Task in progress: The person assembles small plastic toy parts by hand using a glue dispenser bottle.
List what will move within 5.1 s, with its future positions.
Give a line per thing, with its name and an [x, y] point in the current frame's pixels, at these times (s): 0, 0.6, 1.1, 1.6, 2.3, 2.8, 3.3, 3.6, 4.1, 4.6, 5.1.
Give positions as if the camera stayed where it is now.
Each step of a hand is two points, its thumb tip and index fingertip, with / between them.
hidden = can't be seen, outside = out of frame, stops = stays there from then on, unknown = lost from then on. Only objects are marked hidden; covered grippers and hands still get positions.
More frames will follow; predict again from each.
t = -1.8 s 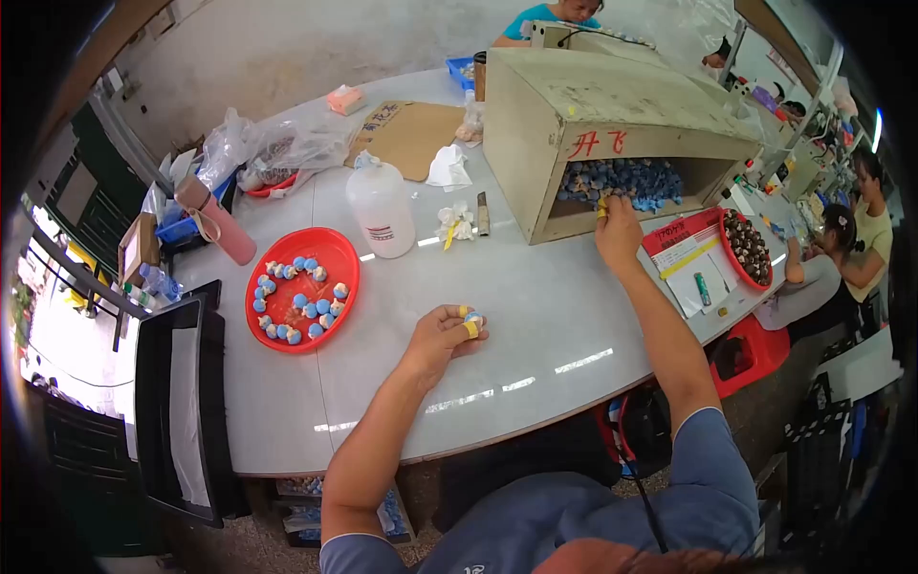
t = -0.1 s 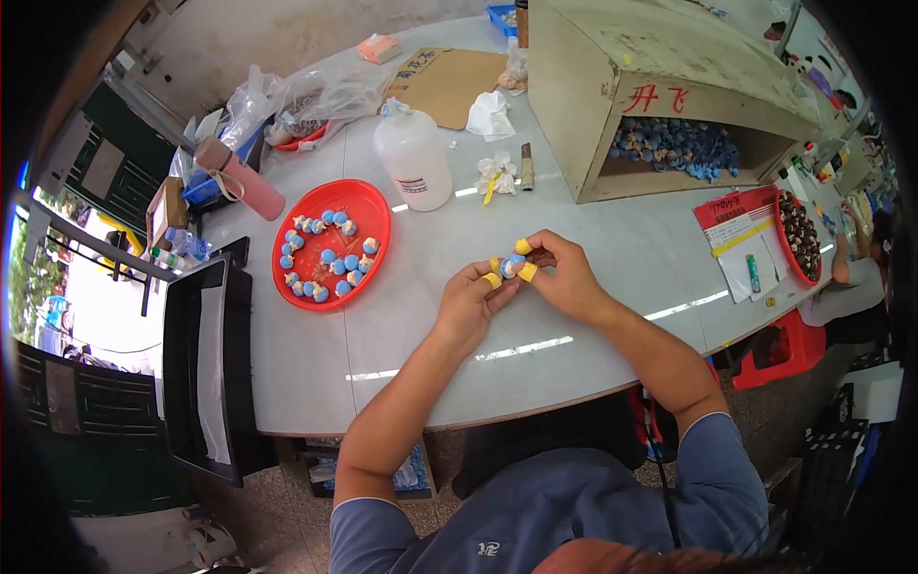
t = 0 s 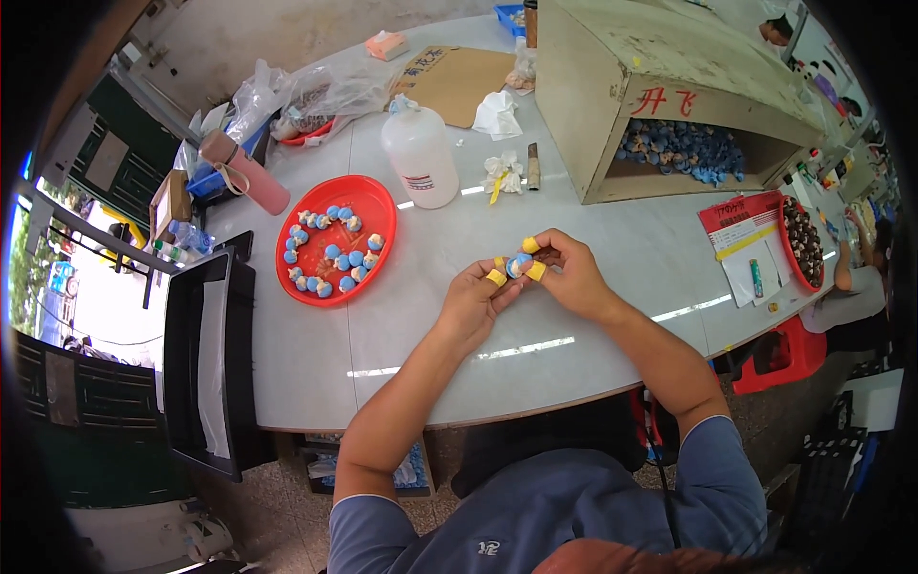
blue and cream toy head: [514, 268] [516, 268] [516, 271] [516, 273] [518, 286] [521, 295] [521, 294] [520, 293] [504, 268] [508, 276] [511, 282]
blue plastic toy cap: [524, 260] [522, 266] [523, 266] [522, 269] [521, 284] hidden hidden hidden [506, 265] [510, 275] [513, 281]
left hand: [506, 268]/[510, 260] [511, 267]/[514, 259] [515, 269]/[516, 261] [513, 269]/[518, 262] [511, 268]/[515, 276] [517, 276]/[518, 284] [518, 275]/[519, 285] [517, 275]/[518, 283] [497, 263]/[497, 263] [502, 278]/[506, 273] [505, 285]/[506, 277]
right hand: [525, 264]/[529, 249] [530, 270]/[529, 254] [533, 271]/[531, 257] [533, 274]/[531, 261] [519, 265]/[526, 281] [526, 270]/[534, 285] unknown

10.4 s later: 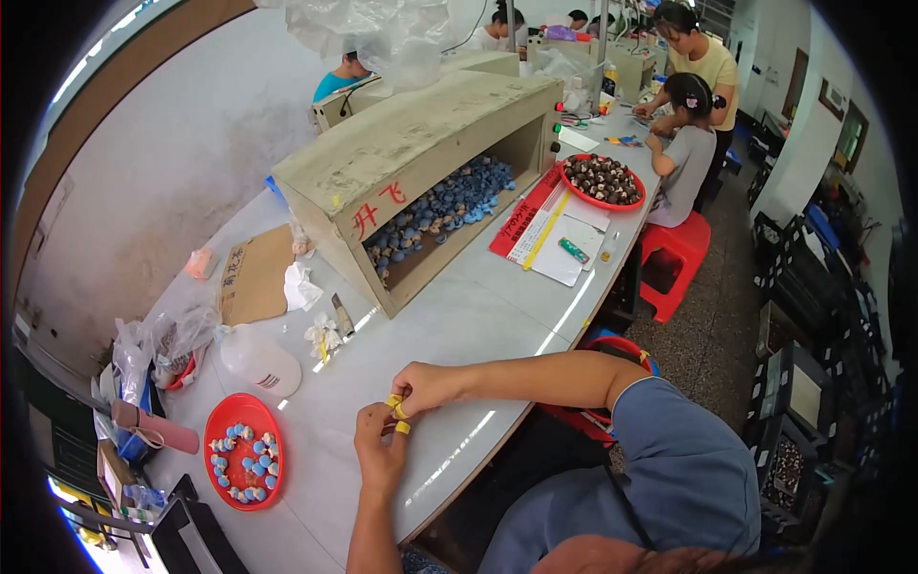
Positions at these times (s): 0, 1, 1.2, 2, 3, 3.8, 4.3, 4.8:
small glue dispenser bottle: [614, 240] [614, 240] [615, 246] [394, 371] [405, 402] [410, 411] stops
right hand: [401, 412]/[399, 406] [602, 268]/[632, 251] [599, 254]/[618, 246] [395, 386]/[382, 367] [408, 410]/[405, 397] stops

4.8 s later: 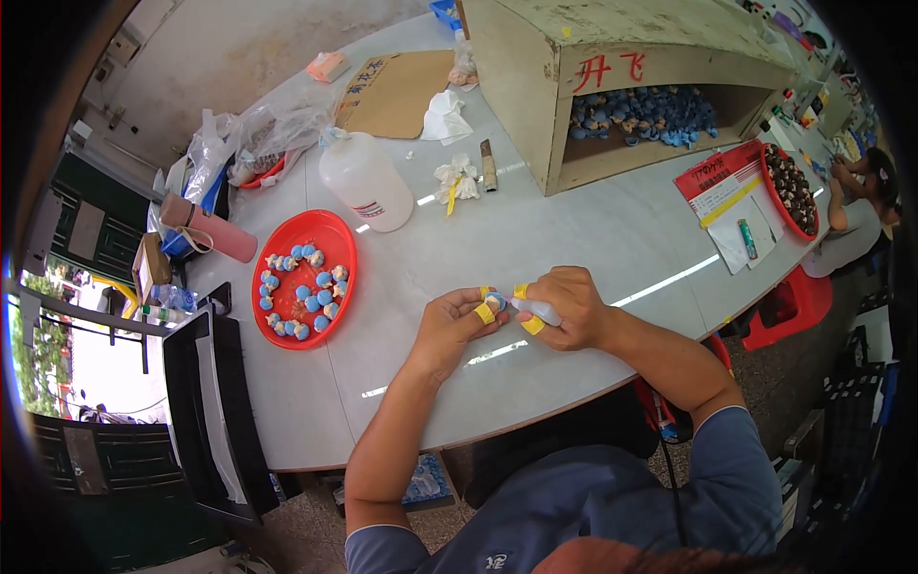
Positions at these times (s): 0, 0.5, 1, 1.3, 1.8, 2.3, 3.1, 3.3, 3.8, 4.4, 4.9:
blue and cream toy head: [495, 303] [492, 301] [489, 299] [488, 294] [485, 289] [481, 291] [489, 269] [500, 272] [481, 282] [471, 282] [464, 279]
small glue dispenser bottle: [538, 310] [537, 309] [550, 280] [569, 249] [769, 269] [775, 264] hidden hidden hidden hidden hidden
blue plastic toy cap: hidden hidden hidden hidden hidden hidden [591, 194] [412, 377] [404, 328] [423, 304] [330, 114]
right hand: [522, 314]/[529, 298] [522, 312]/[529, 297] [540, 287]/[549, 263] [566, 264]/[569, 235] [757, 263]/[762, 262] [771, 278]/[791, 279] [630, 172]/[628, 159] [537, 251]/[526, 236] [501, 280]/[490, 263] [505, 268]/[497, 247] [453, 136]/[453, 109]

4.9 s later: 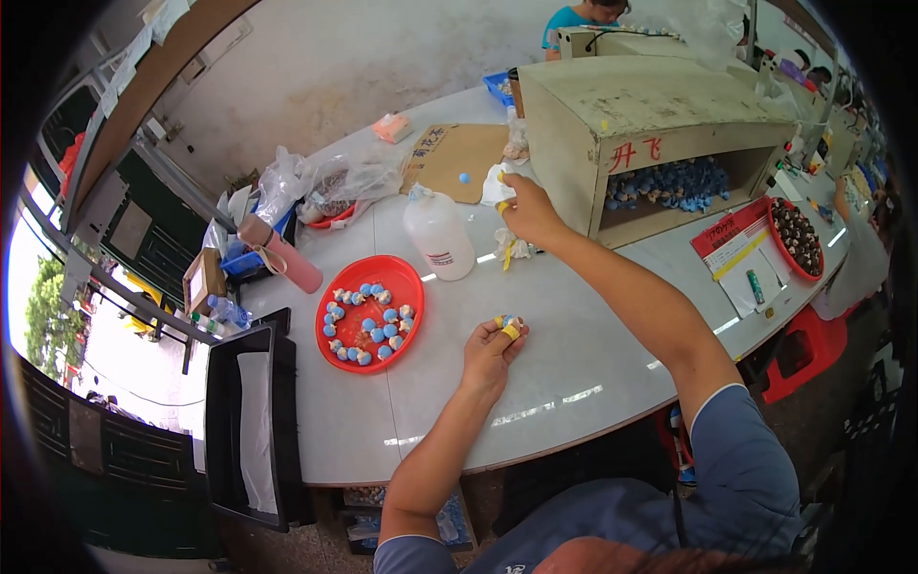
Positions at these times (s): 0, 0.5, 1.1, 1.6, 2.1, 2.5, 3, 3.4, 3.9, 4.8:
left hand: [515, 324]/[510, 318] [514, 324]/[509, 319] [512, 325]/[507, 320] [517, 327]/[512, 321] [518, 326]/[514, 321] [521, 330]/[518, 324] [516, 329]/[512, 324] [510, 324]/[516, 320] [520, 326]/[526, 322] [520, 323]/[530, 329]
right hand: [511, 202]/[512, 178] [628, 246]/[628, 230] [640, 215]/[640, 200] [539, 329]/[539, 330] [532, 329]/[527, 315] [535, 325]/[530, 317] [534, 330]/[531, 318] [538, 324]/[531, 309] [540, 327]/[534, 313] [532, 335]/[540, 330]

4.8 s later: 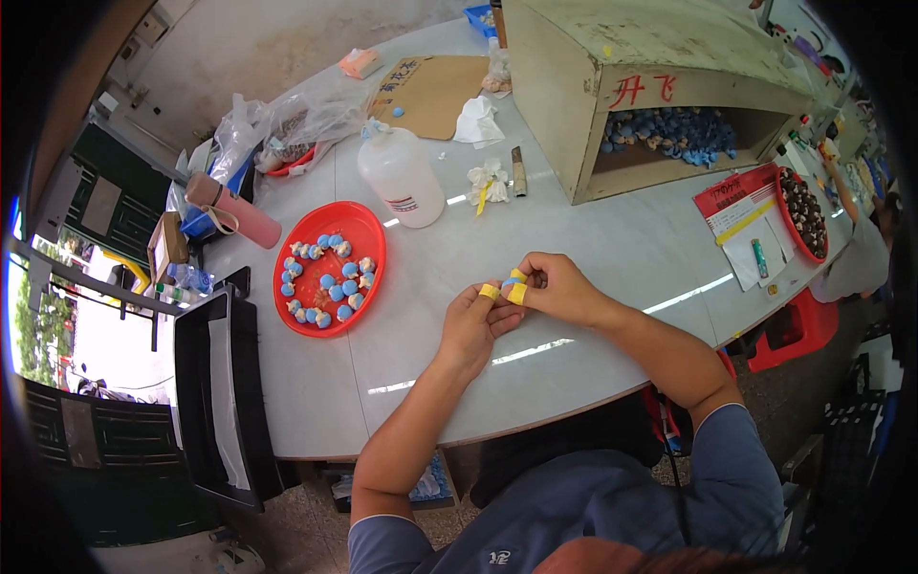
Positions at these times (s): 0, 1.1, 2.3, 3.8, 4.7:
blue and cream toy head: [505, 290] [508, 314] [501, 296] stops
blue plastic toy hair piece: [509, 287] [509, 314] hidden [503, 288] [503, 287]
left hand: [494, 279]/[506, 285] [500, 297]/[503, 300] [493, 280]/[496, 282] [497, 292]/[494, 286] [495, 290]/[495, 280]

